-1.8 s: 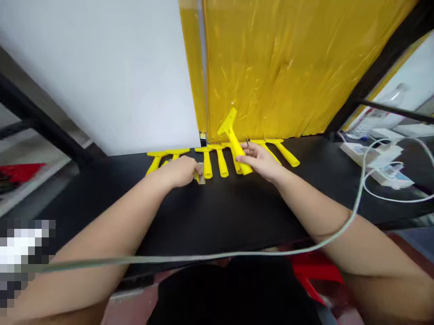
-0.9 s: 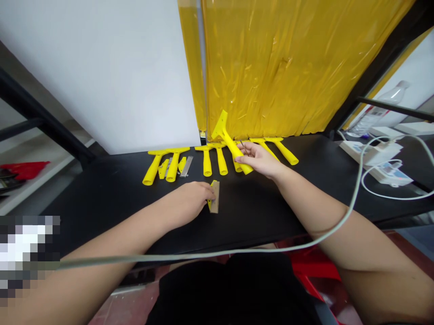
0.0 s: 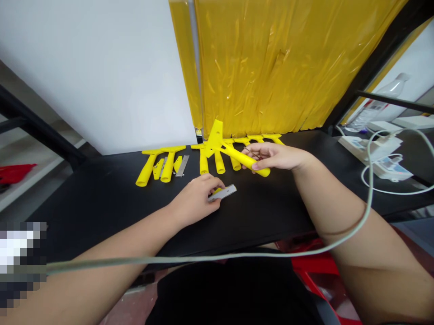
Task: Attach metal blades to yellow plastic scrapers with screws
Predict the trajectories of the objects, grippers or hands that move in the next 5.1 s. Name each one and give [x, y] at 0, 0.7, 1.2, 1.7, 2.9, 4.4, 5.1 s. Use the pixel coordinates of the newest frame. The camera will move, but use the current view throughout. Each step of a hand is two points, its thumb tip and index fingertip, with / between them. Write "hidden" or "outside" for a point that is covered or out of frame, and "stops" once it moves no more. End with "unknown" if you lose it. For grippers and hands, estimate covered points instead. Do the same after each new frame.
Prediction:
yellow plastic scraper handle: [234, 153] [239, 151] [241, 192] [236, 185] [232, 175] stops
metal blade: [223, 193] [214, 184] [195, 188] [193, 180] [200, 176] [203, 179] [200, 176]
yellow plastic clamp plate: [216, 191] [213, 190] [183, 198] stops
small screwdriver: [248, 150] [252, 150] [251, 176] [246, 175] [239, 170] stops
left hand: [218, 198]/[225, 192] [206, 192]/[208, 187] [188, 192]/[191, 187] [188, 186]/[191, 185] [206, 171]/[201, 171] [210, 175]/[201, 165] [207, 173]/[201, 162]
right hand: [252, 171]/[240, 161] [256, 169]/[246, 158] [265, 198]/[258, 186] [258, 194]/[254, 185] [250, 191]/[249, 177] stops

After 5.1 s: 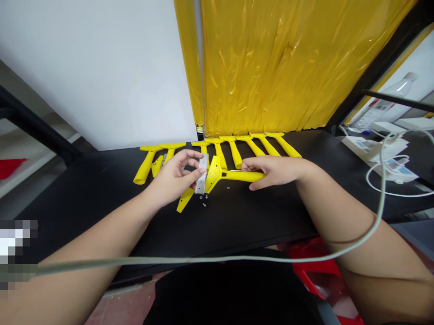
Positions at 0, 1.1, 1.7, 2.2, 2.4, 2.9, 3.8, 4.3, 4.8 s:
yellow plastic scraper handle: [234, 175] [228, 182] [215, 230] [196, 198] [198, 181] [170, 149] [174, 151] [176, 158] [195, 174]
metal blade: [201, 174] [198, 157] [212, 179] [217, 156] [217, 157] [185, 129] [188, 134] [193, 141] [215, 162]
yellow plastic clamp plate: [184, 200] [184, 200] [184, 200] [184, 200] [184, 200] [184, 200] [176, 202] [167, 205] [230, 165]
small screwdriver: [241, 170] [255, 177] [256, 188] stops
left hand: [208, 171]/[202, 159] [206, 164]/[199, 163] [217, 181]/[205, 164] [209, 179]/[201, 142] [206, 184]/[216, 159] [177, 153]/[185, 129] [179, 157]/[186, 135] [184, 161]/[191, 141] [197, 177]/[212, 165]
right hand: [250, 190]/[250, 177] [254, 179]/[260, 181] [225, 176]/[223, 173] [220, 162]/[228, 163] [215, 166]/[224, 166] [209, 181]/[201, 184] [183, 197]/[183, 198] [187, 196]/[181, 203] [223, 158]/[220, 156]

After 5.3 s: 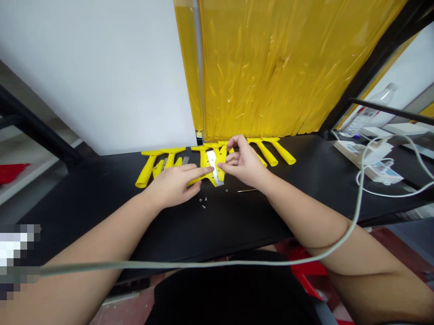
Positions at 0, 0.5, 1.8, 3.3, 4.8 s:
yellow plastic scraper handle: [196, 179] [196, 180] [197, 183] [202, 179] [203, 171]
metal blade: [214, 167] [216, 175] [221, 170] [224, 174] [219, 164]
yellow plastic clamp plate: [222, 162] [220, 166] [217, 173] [219, 174] [213, 172]
left hand: [198, 181]/[213, 171] [198, 182]/[211, 172] [199, 186]/[212, 177] stops
right hand: [217, 167]/[229, 149] [217, 166]/[222, 160] [215, 170]/[222, 166] [216, 171]/[220, 169] [215, 182]/[219, 176]

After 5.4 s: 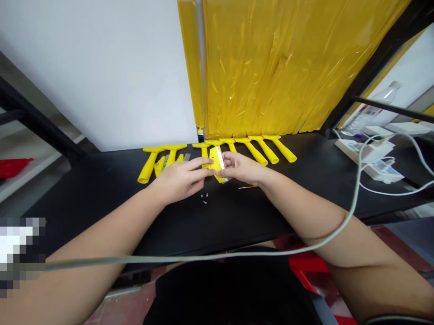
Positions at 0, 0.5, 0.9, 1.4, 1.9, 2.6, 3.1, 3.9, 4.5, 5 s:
yellow plastic scraper handle: [205, 165] [197, 169] [190, 158] [191, 158] [204, 172] [207, 165] [184, 165] [184, 171] [178, 176] [179, 178]
metal blade: [220, 159] [217, 158] [206, 149] [206, 150] [226, 175] [225, 164] [207, 146] [208, 145] [205, 143] [207, 146]
yellow plastic clamp plate: [216, 163] [211, 160] [201, 151] [202, 153] [219, 173] [219, 164] [202, 149] [205, 150] hidden hidden
small silver nut: [201, 195] [201, 195] [202, 194] [209, 179] [217, 162] hidden hidden hidden hidden hidden
left hand: [203, 177]/[214, 174] [198, 173]/[209, 168] [190, 166]/[201, 161] [189, 167]/[201, 162] [202, 182]/[219, 180] [205, 179]/[220, 175] [193, 164]/[202, 156] [198, 167]/[204, 155] [191, 161]/[190, 148] [193, 163]/[192, 150]
right hand: [215, 177]/[216, 166] [213, 170]/[219, 167] [205, 194]/[201, 194] [214, 187]/[212, 188] [220, 162]/[219, 162] [221, 152]/[228, 151] [217, 197]/[209, 187] [208, 204]/[204, 210] [226, 186]/[220, 190] [231, 179]/[224, 181]

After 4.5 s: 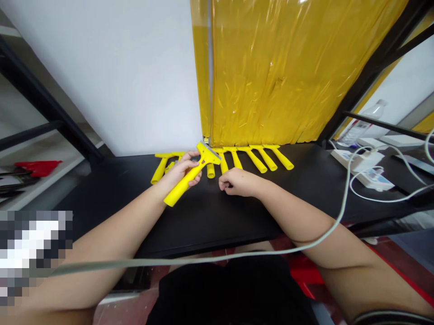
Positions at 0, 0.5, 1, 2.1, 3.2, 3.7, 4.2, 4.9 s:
yellow plastic scraper handle: [188, 179] [188, 180] [191, 184] [195, 189] [191, 187] [190, 183] stops
metal blade: [212, 150] [213, 153] [217, 158] [220, 156] [217, 157] [215, 155] [208, 148] [211, 150]
small screwdriver: [257, 189] [257, 189] [257, 189] [257, 189] [257, 189] [251, 181] [236, 163] [234, 166]
left hand: [199, 166]/[198, 155] [201, 167]/[200, 156] [205, 170]/[204, 159] [211, 174]/[208, 163] [209, 174]/[205, 161] [207, 171]/[202, 158] stops
right hand: [230, 189]/[224, 193] [234, 183]/[228, 184] [229, 170]/[225, 168] [224, 172]/[225, 170] [244, 188]/[245, 179] [248, 185]/[252, 186] [234, 169]/[238, 166] [233, 170]/[236, 169]

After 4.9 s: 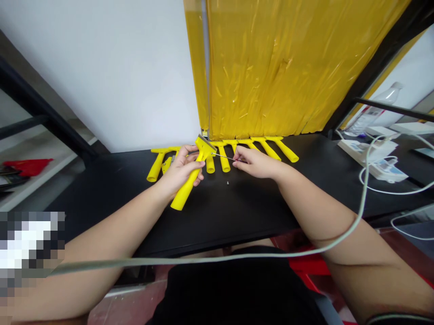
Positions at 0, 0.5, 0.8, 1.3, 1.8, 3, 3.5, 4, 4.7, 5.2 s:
yellow plastic scraper handle: [191, 179] [191, 179] [194, 180] [193, 179] [193, 177] [193, 176] [193, 175] [187, 170] [191, 184] [196, 193]
metal blade: [208, 144] [209, 144] [210, 144] [208, 141] [205, 139] [206, 138] [205, 135] [198, 135] [218, 154] [235, 172]
small screwdriver: [235, 160] [235, 160] [234, 160] [234, 156] [232, 155] [232, 152] [233, 151] [231, 162] [235, 150] [229, 153]
small silver screw: [228, 183] [228, 183] [228, 183] [228, 183] [228, 183] [228, 183] [228, 183] [228, 183] [225, 161] [221, 165]
left hand: [207, 164]/[197, 151] [207, 164]/[197, 152] [210, 167]/[199, 155] [211, 168]/[199, 156] [208, 165]/[197, 155] [208, 164]/[193, 154] [207, 164]/[191, 154] [199, 157]/[187, 145] [212, 169]/[209, 160] [220, 178]/[220, 167]
right hand: [233, 164]/[236, 163] [234, 164]/[237, 163] [232, 164]/[236, 163] [232, 161]/[237, 156] [229, 160]/[234, 156] [230, 151]/[235, 156] [228, 148]/[240, 157] [236, 173]/[235, 174] [226, 163]/[225, 161] [222, 168]/[223, 163]

